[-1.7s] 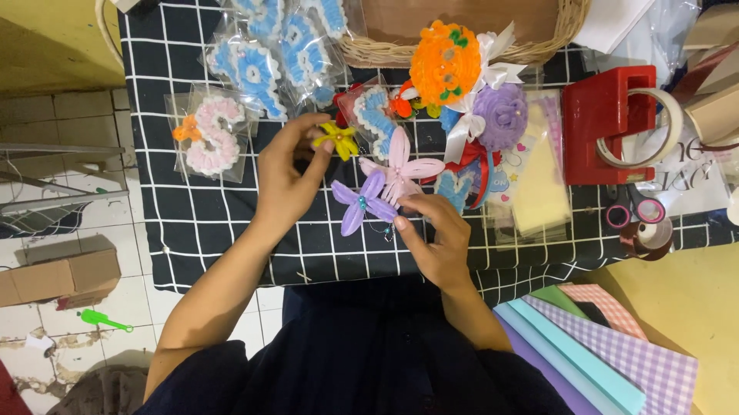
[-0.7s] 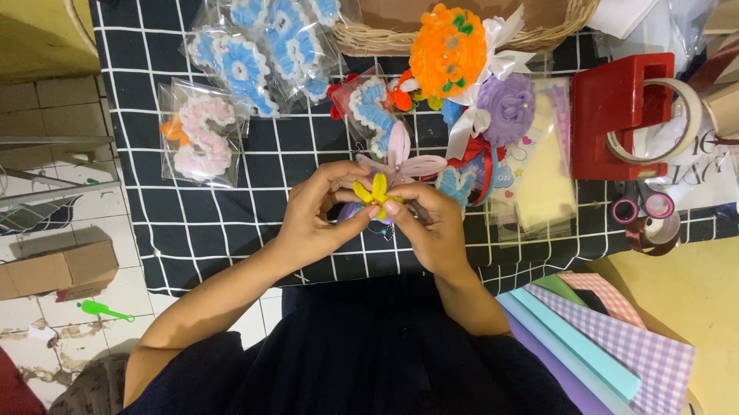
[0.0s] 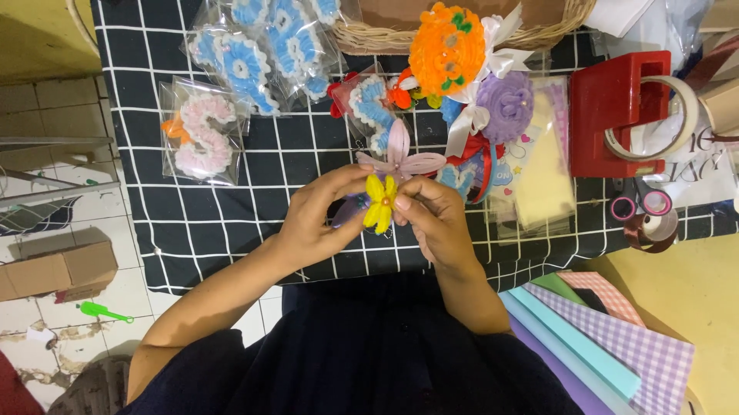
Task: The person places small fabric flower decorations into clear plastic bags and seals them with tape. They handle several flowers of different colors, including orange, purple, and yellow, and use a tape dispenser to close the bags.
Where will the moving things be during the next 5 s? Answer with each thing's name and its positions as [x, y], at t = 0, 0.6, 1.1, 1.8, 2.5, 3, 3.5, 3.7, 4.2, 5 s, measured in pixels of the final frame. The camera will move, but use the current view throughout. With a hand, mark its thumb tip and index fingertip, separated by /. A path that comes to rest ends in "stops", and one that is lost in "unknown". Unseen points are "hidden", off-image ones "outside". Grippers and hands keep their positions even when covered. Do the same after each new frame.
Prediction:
yellow pipe-cleaner flower: [381, 203] [380, 206] [384, 217] [379, 214] [381, 211] [379, 214] [377, 213] [375, 216] [384, 222] [373, 208]
left hand: [369, 207]/[371, 168] [368, 207]/[372, 181] [374, 213]/[373, 191] [372, 220]/[371, 207] [372, 211]/[384, 197] [371, 210]/[376, 206] [376, 218]/[378, 207] [373, 218]/[377, 209] [383, 218]/[392, 218] [368, 204]/[371, 204]
right hand: [396, 198]/[394, 206] [396, 199]/[389, 176] [396, 206]/[385, 193] [387, 219]/[392, 179] [391, 217]/[395, 196] [393, 224]/[395, 202] [397, 218]/[409, 195] [396, 220]/[408, 199] [400, 200]/[384, 177] [397, 240]/[407, 224]

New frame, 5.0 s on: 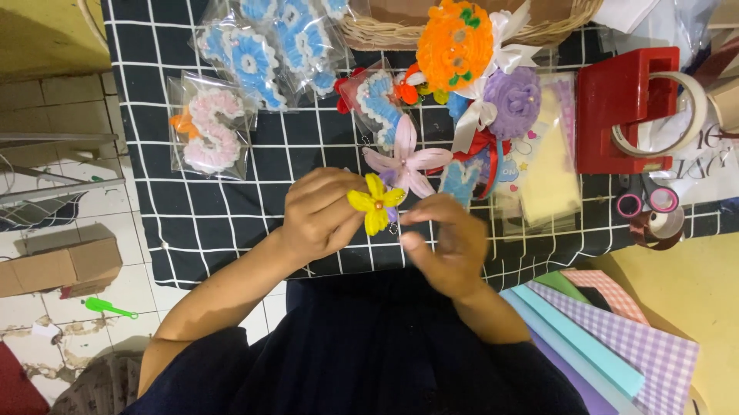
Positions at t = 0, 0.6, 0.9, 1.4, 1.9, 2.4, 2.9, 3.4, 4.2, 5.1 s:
yellow pipe-cleaner flower: [376, 204] [382, 212] [373, 200] [377, 200] [387, 216] [387, 225] [384, 231] [386, 209] [373, 176] [386, 206]
light blue pipe cleaner: [499, 165] [499, 165] [499, 165] [499, 165] [499, 165] [499, 165] [499, 165] [501, 155] [542, 185] [413, 246]
blue and white fuzzy letter M: [462, 179] [462, 179] [462, 179] [462, 179] [462, 179] [462, 179] [462, 179] [462, 179] [515, 196] [490, 197]
left hand: [372, 201]/[375, 200] [378, 210]/[383, 209] [370, 197]/[370, 195] [369, 203]/[373, 202] [387, 213]/[388, 216] [387, 228]/[396, 232] [382, 231]/[389, 240] [374, 210]/[389, 211] [366, 189]/[379, 177] [375, 207]/[387, 207]
right hand: [401, 236]/[411, 220] [399, 222]/[395, 219] [383, 234]/[381, 233] [373, 232]/[372, 222] [394, 218]/[389, 213] [395, 227]/[389, 221] [393, 230]/[384, 232] [504, 158]/[514, 147] [563, 178]/[574, 170] [402, 218]/[421, 210]

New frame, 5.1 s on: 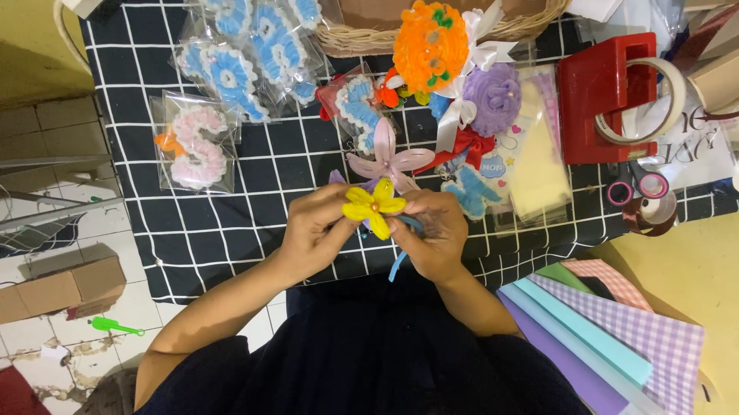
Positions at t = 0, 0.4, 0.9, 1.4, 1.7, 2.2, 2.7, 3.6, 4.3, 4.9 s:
yellow pipe-cleaner flower: [374, 207] [380, 219] [374, 227] [385, 253] [391, 250] [389, 222] [391, 222] [403, 224] [406, 209] [407, 167]
light blue pipe cleaner: [404, 246] [400, 256] [409, 223] [415, 214] [402, 208] [382, 184] [425, 182] [420, 195] [436, 149] [430, 139]
left hand: [362, 209]/[375, 208] [364, 221]/[375, 223] [358, 223]/[370, 229] [367, 246]/[367, 250] [373, 244]/[371, 249] [372, 221]/[375, 222] [373, 204]/[376, 204] [389, 208]/[383, 201] [392, 199]/[393, 194] [385, 170]/[384, 172]
right hand: [391, 219]/[409, 209] [392, 222]/[418, 211] [397, 228]/[411, 198] [402, 222]/[394, 199] [395, 214]/[391, 207] [382, 185]/[373, 177] [436, 132]/[413, 133] [411, 204]/[395, 191] [452, 198]/[436, 208] [409, 186]/[406, 177]

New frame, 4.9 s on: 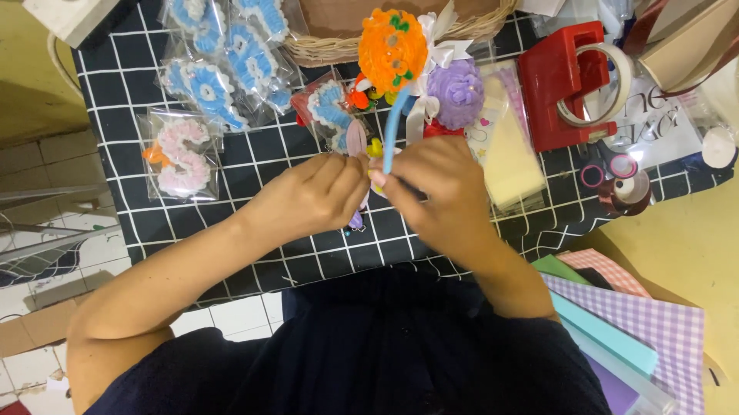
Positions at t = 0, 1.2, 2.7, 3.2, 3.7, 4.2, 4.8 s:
yellow pipe-cleaner flower: [376, 161] [375, 164] [382, 218] [377, 165] [377, 172] [373, 162] [372, 159]
light blue pipe cleaner: [391, 131] [342, 226] [395, 176] [381, 228] [397, 227] [392, 231] [402, 220]
left hand: [356, 165]/[356, 168] [357, 168]/[372, 167] [369, 211]/[369, 215] [364, 174]/[365, 178] [374, 190]/[372, 188] [374, 175]/[371, 169] [370, 169]/[369, 166]
right hand: [376, 176]/[372, 168] [340, 211]/[336, 207] [374, 184]/[363, 179] [370, 216]/[360, 218] [393, 225]/[387, 229] [380, 212]/[380, 207] [394, 187]/[409, 178]

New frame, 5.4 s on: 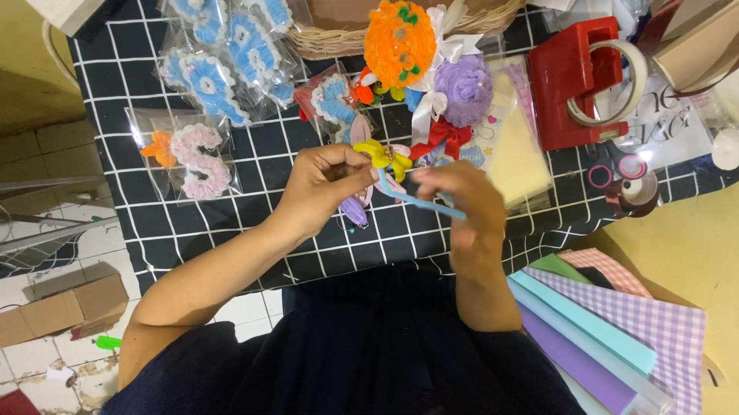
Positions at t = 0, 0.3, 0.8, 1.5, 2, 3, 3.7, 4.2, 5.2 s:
yellow pipe-cleaner flower: [383, 158] [381, 158] [381, 243] [392, 191] [386, 209] [406, 208] [387, 169] [376, 176] [393, 199]
light blue pipe cleaner: [417, 202] [404, 207] [417, 207] [407, 120] [433, 154] [427, 165] [387, 231] [413, 223] [434, 163]
left hand: [381, 174]/[382, 169] [378, 172]/[380, 168] [373, 243]/[380, 242] [377, 193]/[386, 185] [376, 209]/[389, 208] [395, 197]/[396, 199] [380, 179]/[385, 179] [370, 191]/[386, 175] [378, 197]/[389, 192]
right hand: [466, 240]/[416, 181] [400, 214]/[396, 205] [408, 214]/[406, 207] [444, 220]/[440, 183] [413, 214]/[420, 198] [423, 171]/[420, 152] [395, 240]/[375, 235] [419, 222]/[422, 223] [397, 198]/[401, 194]

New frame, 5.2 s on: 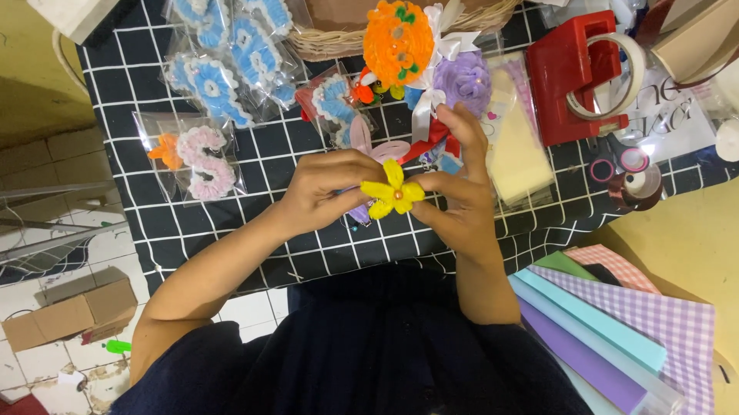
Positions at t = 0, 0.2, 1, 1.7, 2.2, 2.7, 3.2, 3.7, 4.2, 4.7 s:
yellow pipe-cleaner flower: [394, 193] [391, 180] [378, 192] [383, 196] [377, 189] [385, 176] [394, 183] [399, 191] [399, 195] [396, 189]
light blue pipe cleaner: [433, 156] [435, 163] [440, 190] [433, 195] [427, 198] [446, 199] [456, 195] [389, 135] [363, 145] hidden
left hand: [378, 191]/[389, 185] [375, 182]/[387, 177] [363, 193]/[385, 188] [370, 193]/[390, 189] [365, 192]/[385, 191] [377, 189]/[391, 178] [383, 187]/[398, 173] [390, 193]/[400, 180] [386, 196]/[399, 184] [392, 201]/[398, 178]
right hand: [397, 192]/[401, 188] [401, 193]/[408, 184] [446, 200]/[475, 132] [396, 227]/[409, 208] [437, 231]/[447, 160] [402, 199]/[407, 187] [413, 196]/[415, 187] [410, 191]/[412, 178] [400, 201]/[402, 189] [402, 184]/[396, 177]

